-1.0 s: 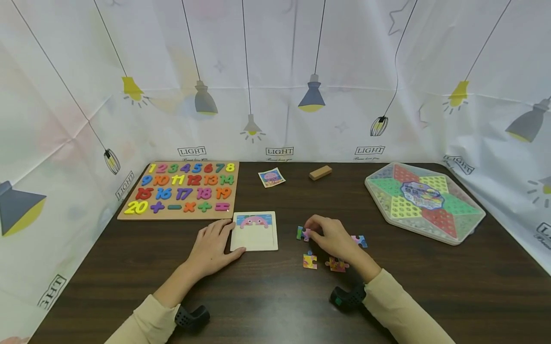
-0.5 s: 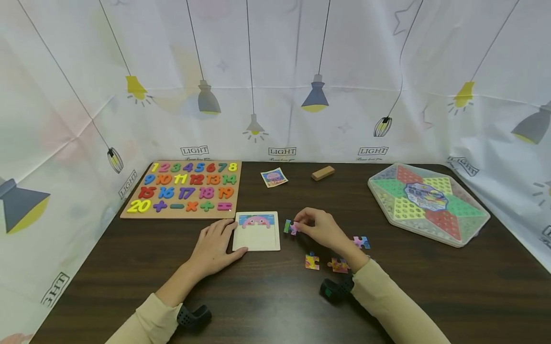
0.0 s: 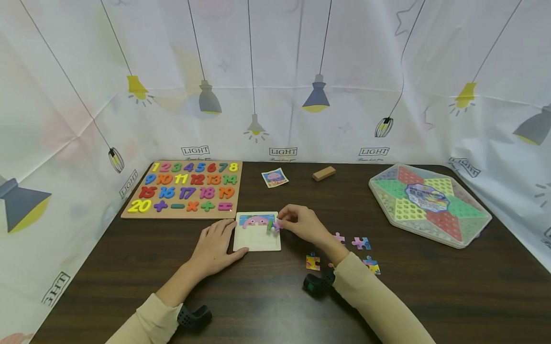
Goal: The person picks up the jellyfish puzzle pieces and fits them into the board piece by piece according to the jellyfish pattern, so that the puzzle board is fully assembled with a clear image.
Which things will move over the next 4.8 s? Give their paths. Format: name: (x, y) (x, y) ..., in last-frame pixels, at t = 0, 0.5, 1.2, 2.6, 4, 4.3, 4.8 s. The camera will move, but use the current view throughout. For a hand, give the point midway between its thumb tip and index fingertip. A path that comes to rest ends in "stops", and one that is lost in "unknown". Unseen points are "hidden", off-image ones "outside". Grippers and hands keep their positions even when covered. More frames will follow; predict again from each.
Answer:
green and pink puzzle piece: (274, 226) (257, 227) (245, 228) stops
right hand: (287, 219) (272, 221) (261, 222) (258, 223) (257, 228) (260, 227) (283, 225)

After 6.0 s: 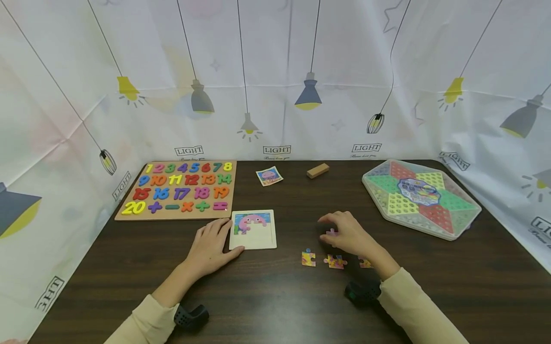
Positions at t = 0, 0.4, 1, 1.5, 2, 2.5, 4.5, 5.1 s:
pink puzzle piece: (331, 233) (331, 233) (333, 237) (334, 237) (335, 237) (321, 233) (251, 226) (251, 228)
right hand: (328, 228) (337, 232) (339, 235) (341, 230) (340, 227) (330, 225) (264, 217) (265, 218)

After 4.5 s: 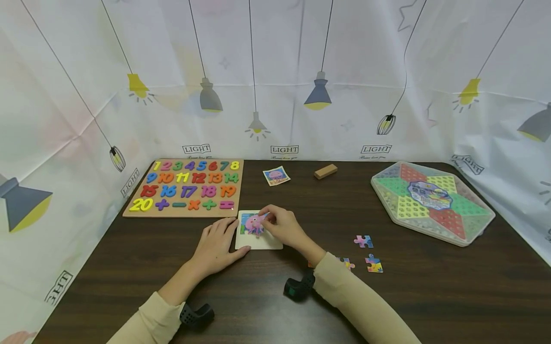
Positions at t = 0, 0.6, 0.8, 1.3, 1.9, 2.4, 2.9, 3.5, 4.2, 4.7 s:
right hand: (270, 217) (272, 218) (272, 218) (272, 219) (278, 215) (292, 215) (307, 216) (329, 221) (358, 225) (369, 235)

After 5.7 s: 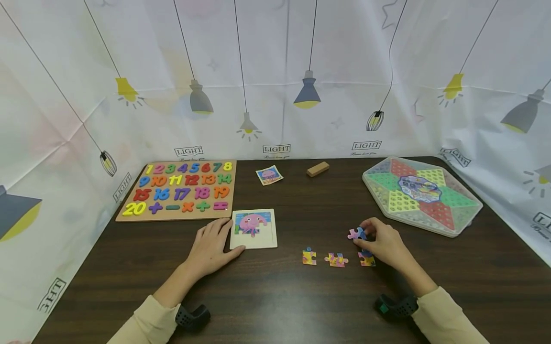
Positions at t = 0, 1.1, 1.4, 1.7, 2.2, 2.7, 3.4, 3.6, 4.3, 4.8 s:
pink and blue puzzle piece: (357, 234) (338, 231) (327, 228) (314, 226) (294, 221) (277, 219) (262, 223) stops
right hand: (365, 232) (351, 224) (341, 222) (327, 219) (308, 215) (292, 213) (277, 216) stops

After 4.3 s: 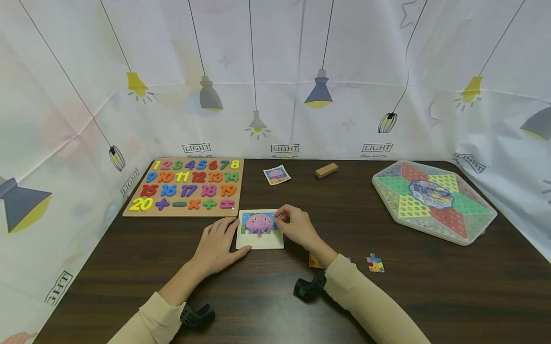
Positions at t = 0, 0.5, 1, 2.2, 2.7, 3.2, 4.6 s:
right hand: (285, 218) (286, 219) (287, 218) (283, 224) (284, 224) (284, 225) (306, 226)

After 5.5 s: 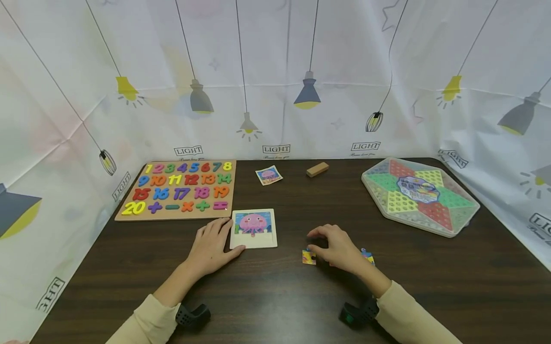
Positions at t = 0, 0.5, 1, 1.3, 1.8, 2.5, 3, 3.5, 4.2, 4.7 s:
yellow puzzle piece with blue tab: (308, 257) (308, 256) (309, 257) (308, 256) (305, 248) (284, 234) (266, 232) (256, 232) (244, 232) (241, 235)
right hand: (316, 240) (316, 250) (317, 254) (316, 253) (315, 241) (297, 226) (279, 223) (268, 223) (257, 223) (254, 225)

